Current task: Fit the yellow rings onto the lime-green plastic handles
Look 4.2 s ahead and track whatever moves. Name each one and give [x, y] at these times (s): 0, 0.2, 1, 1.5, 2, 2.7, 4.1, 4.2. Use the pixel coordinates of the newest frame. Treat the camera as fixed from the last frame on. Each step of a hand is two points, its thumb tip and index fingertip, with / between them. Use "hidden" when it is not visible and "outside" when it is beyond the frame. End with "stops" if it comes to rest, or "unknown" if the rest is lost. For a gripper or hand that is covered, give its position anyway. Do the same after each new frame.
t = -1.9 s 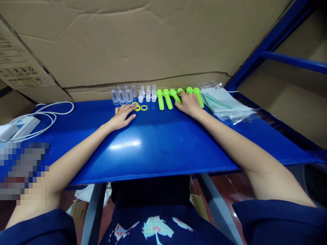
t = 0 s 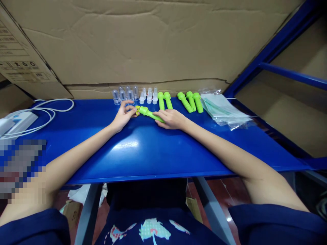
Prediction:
left hand: [139, 109]/[133, 103] [141, 117]/[137, 105] [140, 112]/[135, 113] [142, 113]/[137, 111] [140, 115]/[139, 112] stops

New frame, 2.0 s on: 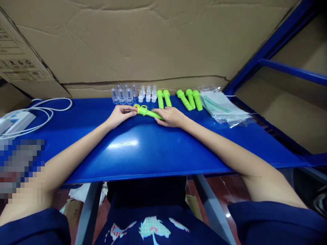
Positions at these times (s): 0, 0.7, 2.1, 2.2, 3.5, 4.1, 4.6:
lime-green plastic handle: [150, 114] [151, 115] [151, 116] [151, 116] [150, 116] [152, 131] [145, 128]
yellow ring: [138, 110] [140, 112] [140, 112] [140, 112] [139, 110] [145, 113] [146, 111]
left hand: [139, 114]/[138, 110] [141, 117]/[139, 111] [141, 115]/[139, 111] [140, 115]/[139, 111] [141, 113]/[140, 110] [145, 119]/[145, 116] [145, 114]/[146, 112]
right hand: [155, 118]/[152, 111] [156, 120]/[152, 113] [155, 121]/[151, 115] [155, 121]/[151, 115] [152, 120]/[149, 114] [149, 116]/[142, 114] [149, 114]/[148, 113]

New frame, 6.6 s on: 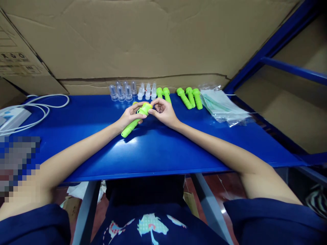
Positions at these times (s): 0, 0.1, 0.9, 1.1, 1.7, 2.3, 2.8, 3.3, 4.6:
left hand: [148, 118]/[149, 104] [148, 118]/[149, 105] [148, 118]/[149, 105] [149, 118]/[148, 106] [150, 120]/[148, 105] [148, 120]/[143, 102] [149, 118]/[142, 105] [149, 121]/[142, 108] [148, 117]/[143, 103]
right hand: [146, 112]/[151, 107] [146, 112]/[151, 107] [147, 114]/[153, 109] [147, 114]/[152, 109] [145, 113]/[151, 110] [145, 112]/[147, 114] [146, 113]/[148, 114] stops

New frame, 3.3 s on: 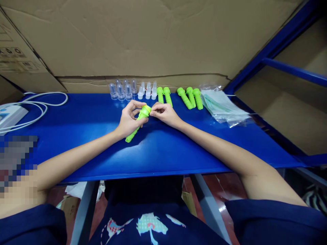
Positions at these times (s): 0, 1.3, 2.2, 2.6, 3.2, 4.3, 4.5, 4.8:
lime-green plastic handle: [138, 124] [136, 122] [134, 122] [135, 123] [141, 116] [153, 116] stops
yellow ring: [148, 108] [146, 105] [145, 106] [144, 106] [145, 98] [147, 100] stops
left hand: [150, 121]/[143, 107] [148, 116]/[143, 102] [147, 118]/[141, 106] [148, 118]/[137, 107] [151, 105]/[143, 95] [145, 103]/[142, 102] stops
right hand: [148, 114]/[149, 114] [149, 111]/[150, 112] [146, 115]/[149, 115] [146, 114]/[152, 111] [141, 122]/[142, 115] [145, 117]/[146, 115] stops

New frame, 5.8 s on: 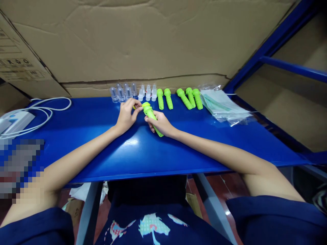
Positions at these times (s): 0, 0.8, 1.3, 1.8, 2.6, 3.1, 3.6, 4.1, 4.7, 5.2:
left hand: [142, 108]/[141, 108] [141, 109]/[142, 114] [139, 108]/[137, 110] [140, 110]/[138, 113] [147, 104]/[146, 109] [147, 105]/[148, 111] [141, 104]/[138, 103] [139, 105]/[137, 107] [139, 107]/[138, 112] [139, 109]/[135, 112]
right hand: [145, 119]/[147, 118] [144, 120]/[148, 121] [144, 119]/[148, 119] [143, 118]/[148, 119] [143, 118]/[146, 118] [143, 118]/[146, 118] [144, 109]/[148, 113] [143, 112]/[148, 116] [144, 114]/[148, 118] [144, 115]/[148, 118]

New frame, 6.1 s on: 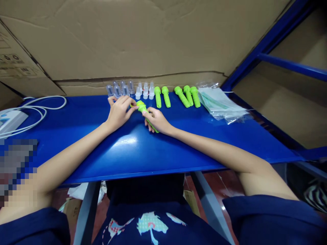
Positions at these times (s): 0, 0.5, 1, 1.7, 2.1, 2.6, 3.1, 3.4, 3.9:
yellow ring: [139, 103] [139, 105] [140, 106] [139, 106] [139, 107] [140, 106] [135, 108] [135, 111] [135, 112]
left hand: [137, 106]/[134, 107] [135, 107]/[134, 108] [134, 109]/[137, 111] [135, 109]/[136, 111] [135, 109]/[135, 113] [137, 109]/[135, 113] [134, 109]/[133, 102] [138, 118]/[138, 107] [139, 118]/[140, 109]
right hand: [141, 112]/[144, 116] [140, 114]/[145, 118] [141, 116]/[145, 118] [140, 116]/[146, 118] [141, 115]/[145, 118] [141, 114]/[145, 118] [138, 119]/[143, 119] [142, 121]/[146, 119] [142, 121]/[147, 120]

